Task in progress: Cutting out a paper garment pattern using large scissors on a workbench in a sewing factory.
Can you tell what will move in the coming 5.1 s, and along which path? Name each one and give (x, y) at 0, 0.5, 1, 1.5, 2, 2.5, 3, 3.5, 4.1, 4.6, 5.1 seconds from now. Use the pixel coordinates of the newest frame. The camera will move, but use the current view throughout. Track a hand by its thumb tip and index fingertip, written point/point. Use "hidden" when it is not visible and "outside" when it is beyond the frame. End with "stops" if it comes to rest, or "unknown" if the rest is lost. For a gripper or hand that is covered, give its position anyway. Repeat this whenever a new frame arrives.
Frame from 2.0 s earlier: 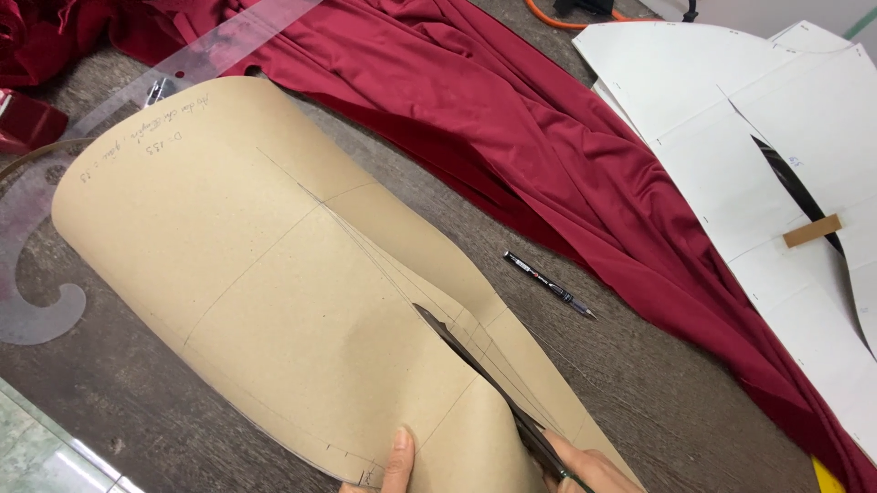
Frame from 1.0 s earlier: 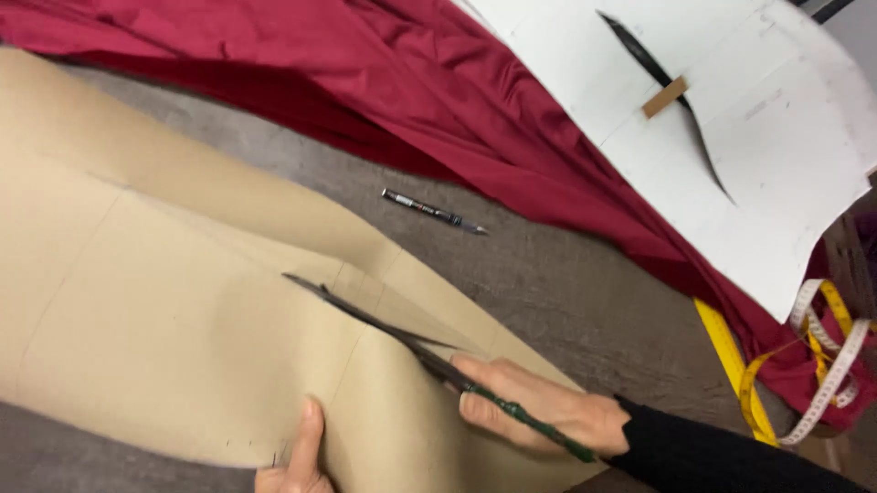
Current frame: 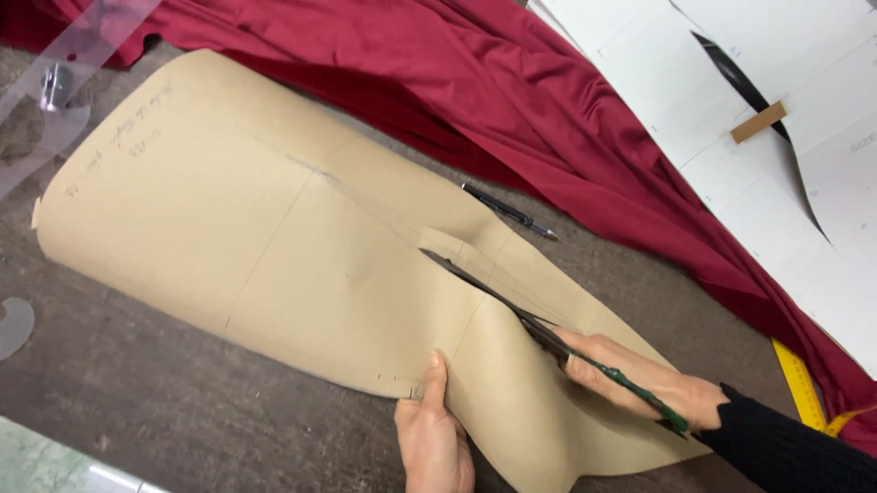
large green-handled scissors: (547, 337) (552, 321) (552, 314) (554, 320) (554, 321) (554, 320) (552, 319) (545, 314) (545, 309) (545, 309) (540, 302)
brown paper garment pattern: (356, 271) (360, 258) (359, 259) (360, 265) (362, 266) (365, 267) (365, 267) (370, 266) (373, 265) (372, 264) (380, 267)
left hand: (414, 340)/(407, 343) (423, 336)/(425, 349) (434, 346)/(444, 363) (438, 350)/(435, 402) (440, 350)/(428, 409) (443, 350)/(434, 412) (442, 353)/(433, 415) (450, 353)/(441, 424) (452, 356)/(441, 416) (451, 351)/(448, 415) (458, 355)/(454, 418)
right hand: (567, 376)/(535, 376) (564, 349)/(528, 352) (578, 340)/(537, 341) (578, 340)/(517, 324) (577, 341)/(520, 339) (572, 341)/(515, 307) (564, 340)/(512, 312) (562, 340)/(515, 309) (557, 331)/(499, 312) (550, 329)/(498, 309) (548, 327)/(504, 310)

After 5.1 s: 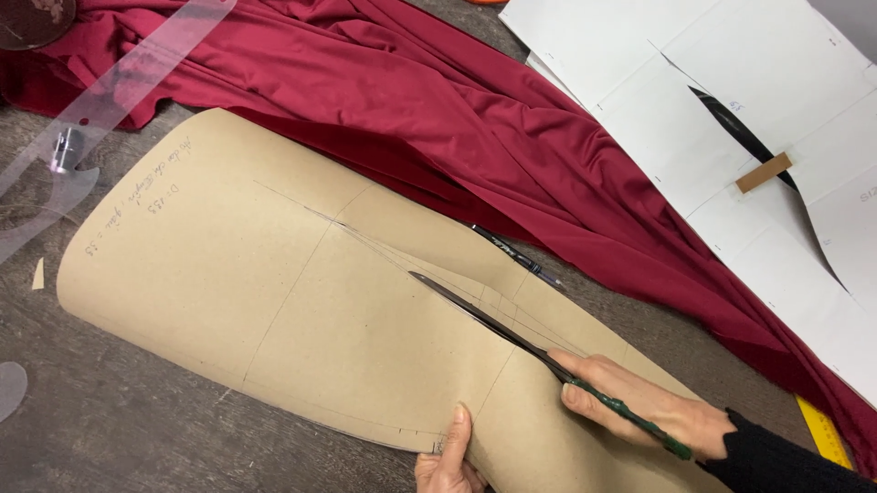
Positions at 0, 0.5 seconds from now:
left hand: (464, 409)/(461, 480) (461, 409)/(472, 425)
right hand: (557, 392)/(510, 367) (556, 389)/(513, 347)

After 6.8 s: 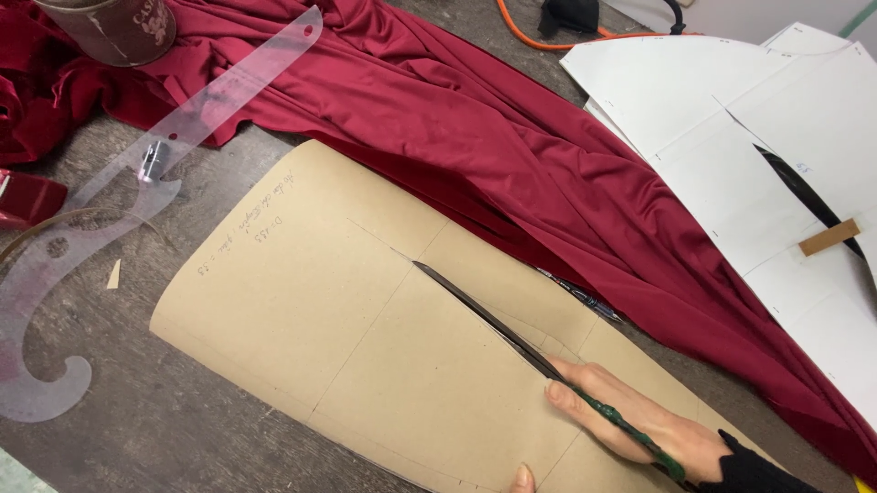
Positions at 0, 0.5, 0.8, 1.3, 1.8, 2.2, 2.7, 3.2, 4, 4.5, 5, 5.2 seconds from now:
large green-handled scissors: (543, 366) (572, 399) (636, 453) (507, 487) (505, 485) (503, 485) (500, 486) (493, 492) outside outside outside outside
brown paper garment pattern: hidden hidden hidden (468, 412) (447, 392) (447, 392) (447, 392) (447, 392) (449, 400) (430, 307) (515, 467) (676, 395)
narrow diamond-shaped brown paper strip: hidden hidden (531, 395) (537, 391) (569, 320) (411, 118) (320, 139) (761, 395) outside stops
right hand: (544, 385)/(515, 396) (578, 429)/(567, 435) (634, 483)/outside outside/(531, 492) outside/(529, 490) outside/(524, 489) outside/(522, 488) outside outside outside outside outside

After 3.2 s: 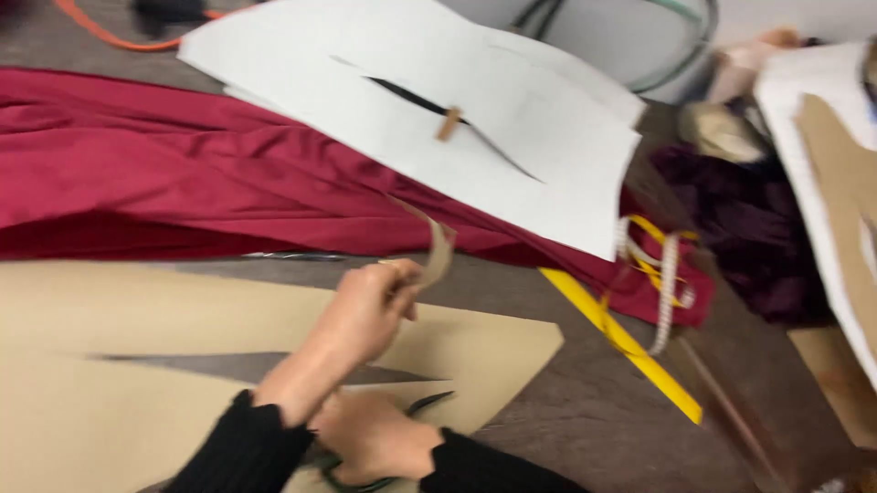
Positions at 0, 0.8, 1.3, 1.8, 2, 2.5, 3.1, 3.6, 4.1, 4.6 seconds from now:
large green-handled scissors: (318, 445) (307, 449) (300, 471) (321, 484) (349, 433) (405, 293) (321, 411) (434, 277) (491, 270) (441, 308)
brown paper garment pattern: (192, 336) (237, 406) (170, 345) (179, 444) (124, 332) (120, 386) (266, 414) (125, 465) (175, 422) (241, 391)
narrow diamond-shaped brown paper strip: (437, 253) (552, 266) stops
left hand: (412, 289)/(425, 286) (298, 341)/(287, 288) (345, 347)/(342, 306) (303, 293)/(309, 281) (148, 164)/(143, 139) (115, 400)/(96, 391) (218, 484)/(217, 487) outside outside (114, 475)/(94, 488)
right hand: (328, 455)/(332, 450) (311, 480)/(323, 434) (327, 482)/(322, 458) outside/(339, 467) (353, 485)/(357, 428) (382, 326)/(393, 318) (328, 451)/(351, 428) (422, 304)/(436, 308) (478, 297)/(486, 284) (431, 333)/(437, 323)

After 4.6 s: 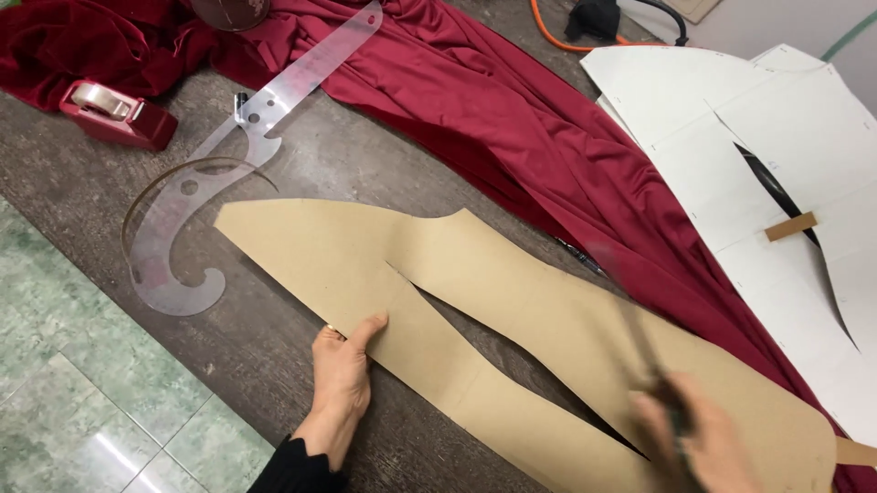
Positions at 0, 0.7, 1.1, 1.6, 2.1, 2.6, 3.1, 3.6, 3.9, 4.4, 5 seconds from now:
large green-handled scissors: (660, 388) (537, 366) (525, 355) (528, 350) (532, 357) (532, 353) (539, 350) (540, 355) hidden hidden hidden
brown paper garment pattern: (528, 329) (525, 321) (528, 320) (531, 322) (532, 321) (529, 314) (531, 307) (534, 307) stops
left hand: (383, 313)/(367, 310) (392, 299)/(397, 292) (408, 300)/(397, 283) (411, 302)/(398, 286) (412, 300)/(396, 285) (416, 295)/(396, 279) (456, 294)/(451, 288) (473, 289)/(465, 285) (476, 290)/(466, 287) (473, 295)/(460, 295) (468, 290)/(453, 296)
right hand: (637, 401)/(643, 397) (557, 399)/(538, 369) (538, 377)/(519, 391) (538, 374)/(529, 393) (548, 383)/(535, 398) (545, 377)/(539, 394) (552, 369)/(540, 386) (537, 372)/(532, 384) unknown

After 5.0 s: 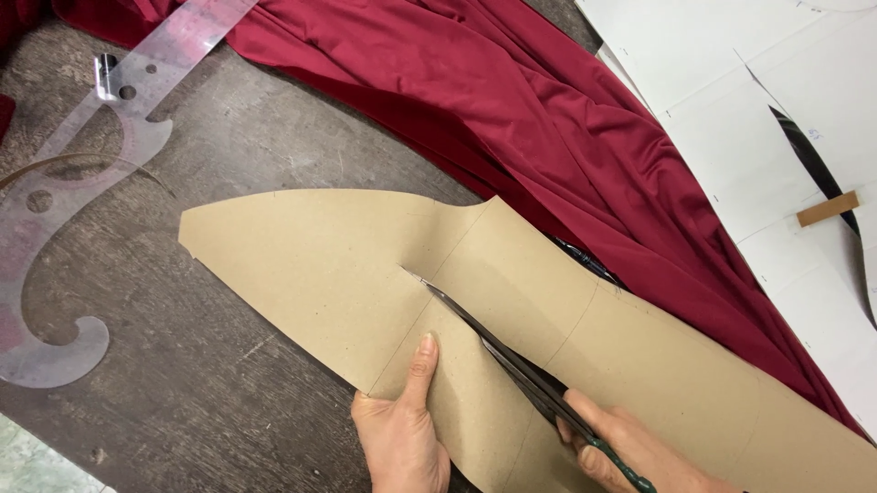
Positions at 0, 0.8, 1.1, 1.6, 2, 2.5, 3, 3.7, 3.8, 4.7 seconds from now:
brown paper garment pattern: (552, 357) (559, 357) (559, 355) (564, 358) (564, 360) (563, 360) (563, 360) (563, 358) (560, 360) (538, 385)
left hand: (457, 332)/(437, 337) (448, 329)/(425, 343) (452, 327)/(427, 344) (443, 326)/(417, 350) (443, 326)/(414, 355) (445, 327)/(414, 361) (442, 326)/(411, 367) (437, 319)/(403, 370) (436, 320)/(402, 371) (407, 306)/(401, 285)

